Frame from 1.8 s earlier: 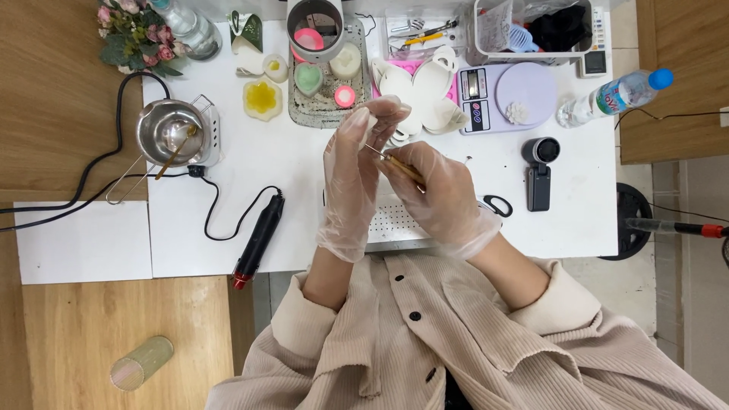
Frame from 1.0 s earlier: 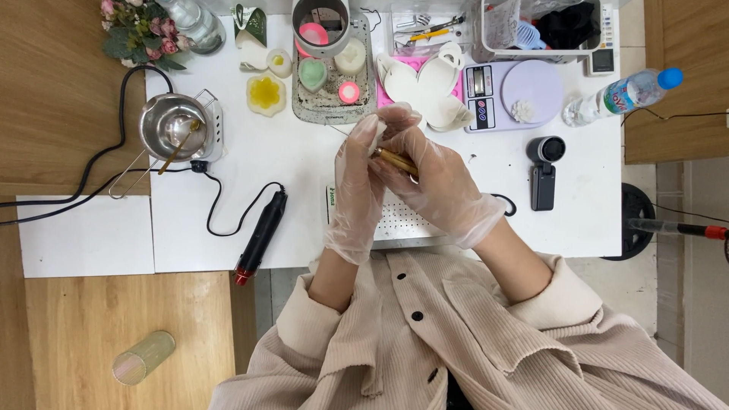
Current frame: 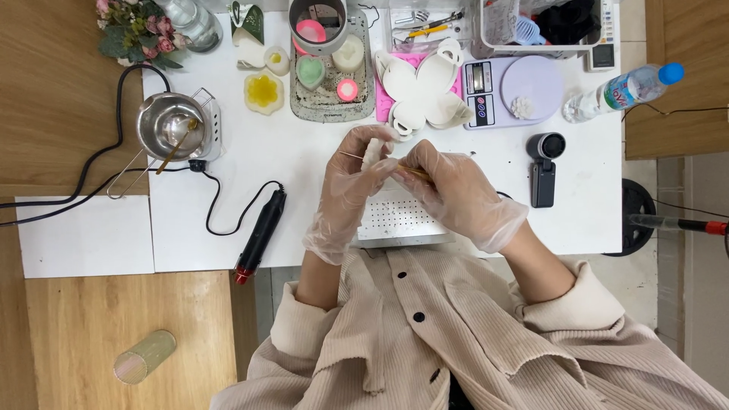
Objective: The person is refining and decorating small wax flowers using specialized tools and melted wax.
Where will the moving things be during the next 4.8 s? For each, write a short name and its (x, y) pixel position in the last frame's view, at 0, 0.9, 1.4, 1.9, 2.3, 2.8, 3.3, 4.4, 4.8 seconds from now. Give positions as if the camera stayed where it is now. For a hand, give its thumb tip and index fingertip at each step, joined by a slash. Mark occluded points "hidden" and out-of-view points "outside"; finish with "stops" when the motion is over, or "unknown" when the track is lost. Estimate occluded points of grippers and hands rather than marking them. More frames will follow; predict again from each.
flat white wax flower: (372, 154) (298, 153) (365, 166) (377, 167) (378, 164) (300, 162) (181, 157) (175, 134) (159, 142)
wooden-handled needle tool: (408, 172) (498, 165) (459, 194) (441, 196) (434, 196) (353, 174) (225, 152) (206, 125) (216, 125)
left hand: (395, 165)/(390, 138) (330, 154)/(309, 123) (379, 173)/(358, 125) (390, 184)/(377, 125) (397, 169)/(373, 124) (318, 167)/(286, 131) (204, 155)/(162, 132) (188, 140)/(153, 117) (178, 145)/(140, 124)
right hand: (400, 176)/(415, 165) (487, 174)/(502, 169) (444, 196)/(460, 193) (427, 203)/(432, 186) (422, 203)/(432, 195) (343, 183)/(346, 170) (214, 160)/(224, 150) (191, 127)/(209, 124) (212, 131)/(222, 123)

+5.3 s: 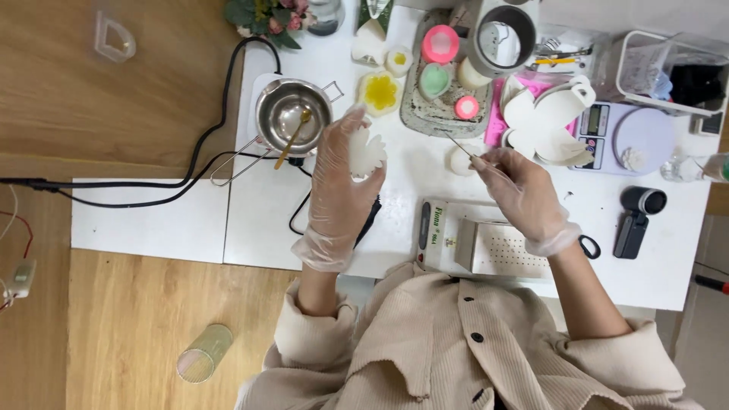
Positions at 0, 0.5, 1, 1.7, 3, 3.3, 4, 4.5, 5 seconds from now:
flat white wax flower: (366, 153) (514, 200) (577, 234) (593, 246) (481, 210) (486, 194) (533, 135) (509, 161) (526, 202)
wooden-handled needle tool: (481, 163) (614, 262) (627, 283) (648, 298) (647, 108) (563, 68) hidden hidden hidden
dark-handled carving tool: hidden hidden hidden hidden hidden hidden hidden (584, 58) (599, 231)
left hand: (382, 165)/(361, 106) (519, 214)/(540, 164) (559, 252)/(618, 202) (567, 262)/(633, 217) (486, 205)/(476, 184) (465, 181)/(485, 174) (510, 121)/(523, 100) (490, 142)/(519, 122) (507, 175)/(544, 170)
right hand: (478, 167)/(477, 168) (610, 262)/(608, 244) (618, 288)/(631, 269) (643, 304)/(649, 286) (654, 110)/(650, 102) (581, 75)/(575, 63) (557, 62)/(566, 48) (599, 68)/(617, 63) (624, 247)/(623, 226)

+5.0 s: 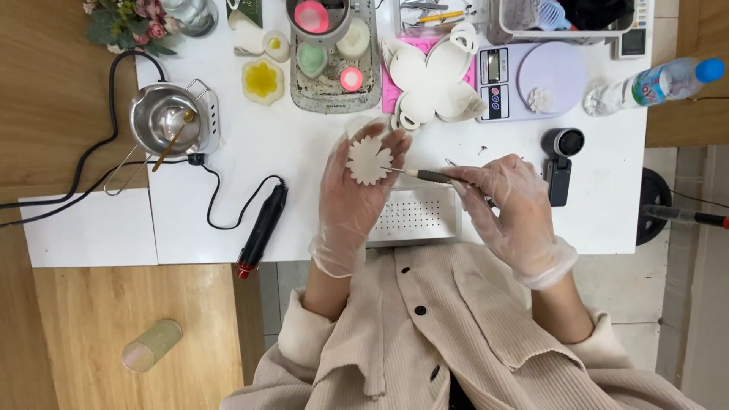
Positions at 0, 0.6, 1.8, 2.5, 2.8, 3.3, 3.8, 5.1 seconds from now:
flat white wax flower: (369, 161) (383, 187) (388, 183) (387, 182) (388, 183) (387, 179) (383, 179) (378, 178)
dark-handled carving tool: (433, 177) (430, 202) (419, 202) (414, 201) (415, 198) (413, 200) (404, 196) (413, 196)
left hand: (342, 137)/(378, 126) (355, 164)/(397, 154) (368, 167)/(407, 159) (368, 166)/(407, 159) (371, 164)/(407, 159) (371, 162)/(404, 158) (371, 161)/(397, 156) (364, 162)/(392, 156)
right hand: (461, 188)/(452, 166) (456, 220)/(451, 199) (429, 217)/(439, 207) (420, 213)/(432, 206) (416, 209)/(432, 213) (414, 207)/(422, 208) (402, 205)/(419, 203) (395, 196)/(408, 203)

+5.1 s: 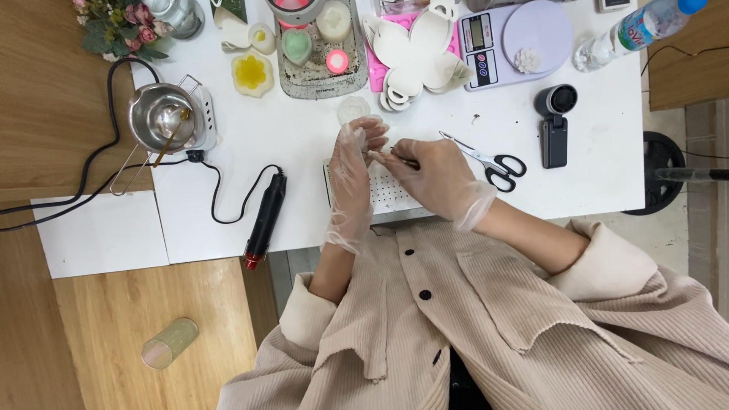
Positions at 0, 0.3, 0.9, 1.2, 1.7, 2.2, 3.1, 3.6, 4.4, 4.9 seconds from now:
flat white wax flower: (362, 145) (356, 143) (365, 145) (365, 148) (365, 153) (372, 160) (292, 202) (242, 167) (173, 120) (173, 120)
dark-handled carving tool: (399, 159) (373, 159) (381, 153) (396, 153) (412, 145) (439, 150) (385, 162) (351, 144) (281, 148) (272, 150)
steel melting pot: (163, 117) (163, 117) (163, 117) (163, 117) (163, 117) (163, 117) (163, 117) (163, 117) (209, 124) (190, 118)
left hand: (345, 128)/(374, 122) (335, 124)/(366, 112) (345, 122)/(377, 112) (338, 123)/(379, 115) (339, 119)/(379, 107) (339, 123)/(389, 101) (259, 188)/(289, 160) (150, 112)/(164, 110) (200, 190)/(174, 174) (198, 192)/(174, 185)
right hand: (380, 161)/(396, 169) (371, 166)/(394, 165) (376, 160)/(394, 153) (390, 161)/(410, 158) (405, 151)/(413, 147) (449, 147)/(428, 149) (390, 161)/(390, 177) (354, 148)/(356, 162) (281, 151)/(289, 161) (269, 151)/(279, 160)

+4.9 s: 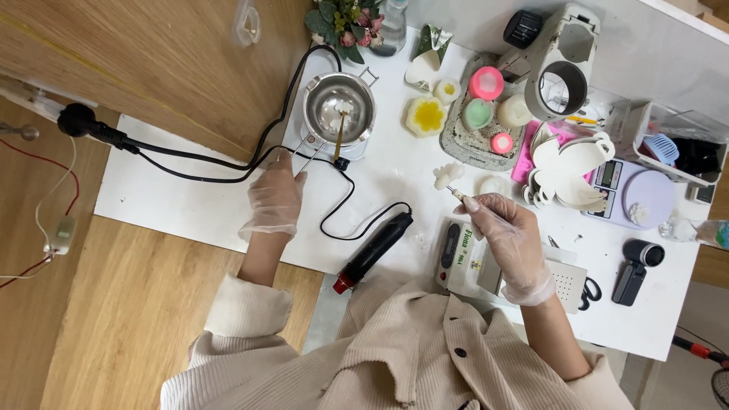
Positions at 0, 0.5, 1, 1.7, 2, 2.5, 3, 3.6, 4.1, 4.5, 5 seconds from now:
dark-handled carving tool: (467, 202) (446, 243) (514, 235) (539, 257) (578, 272) (678, 304) (712, 248) (637, 204) outside (720, 214) (614, 118)
steel melting pot: (339, 108) (339, 118) (339, 118) (342, 108) (345, 106) (347, 93) stops
layered white wax flower: (639, 212) (639, 212) (639, 212) (639, 212) (639, 212) (639, 212) (639, 212) (620, 216) (720, 243) (635, 254) (587, 252)
left hand: (304, 176)/(282, 157) (422, 231)/(426, 186) (338, 170)/(342, 184) (332, 99)/(320, 103) (356, 126)/(331, 97) (444, 216)/(424, 190) (535, 255)/(509, 232) (582, 270)/(555, 248) (667, 230)/(641, 211) (617, 243)/(613, 234) (584, 250)/(563, 235)
right hand: (470, 204)/(462, 211) (432, 244)/(433, 242) (509, 239)/(507, 249) (534, 266)/(527, 268) (561, 276)/(551, 272) (639, 300)/(629, 300) (649, 252)/(673, 250) (607, 221)/(622, 206) (679, 252)/(707, 228) (673, 212)/(667, 214) (594, 121)/(600, 117)

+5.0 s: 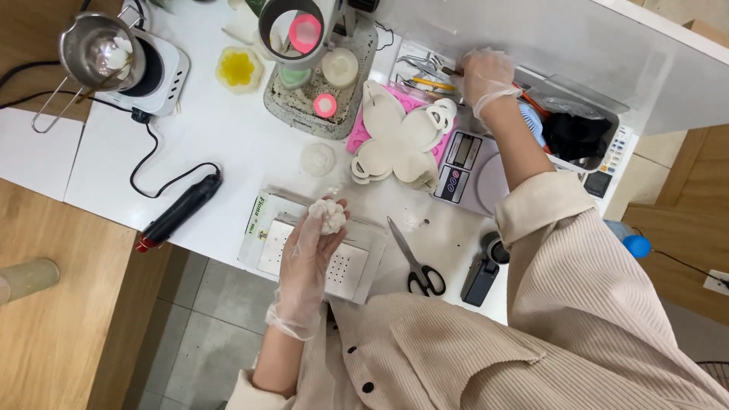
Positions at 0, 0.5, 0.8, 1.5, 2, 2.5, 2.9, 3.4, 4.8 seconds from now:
wooden-handled needle tool: hidden hidden hidden hidden hidden hidden hidden (458, 77) (368, 293)
dark-handled carving tool: (451, 72) (432, 71) stops
layered white wax flower: (327, 215) (303, 220) (308, 212) (322, 212) (313, 215) (304, 222) (305, 228) (316, 225) (348, 227)
left hand: (315, 212)/(332, 199) (285, 218)/(301, 204) (286, 208)/(305, 192) (300, 206)/(319, 194) (292, 212)/(307, 198) (281, 220)/(296, 204) (282, 225)/(299, 210) (292, 226)/(309, 205) (312, 217)/(356, 210)
right hand: (453, 80)/(463, 75) (481, 71)/(477, 69) (472, 85)/(482, 84) (448, 85)/(453, 78) (457, 89)/(459, 77) (457, 85)/(455, 84) (456, 84)/(454, 77) (477, 81)/(475, 71) (371, 307)/(391, 296)

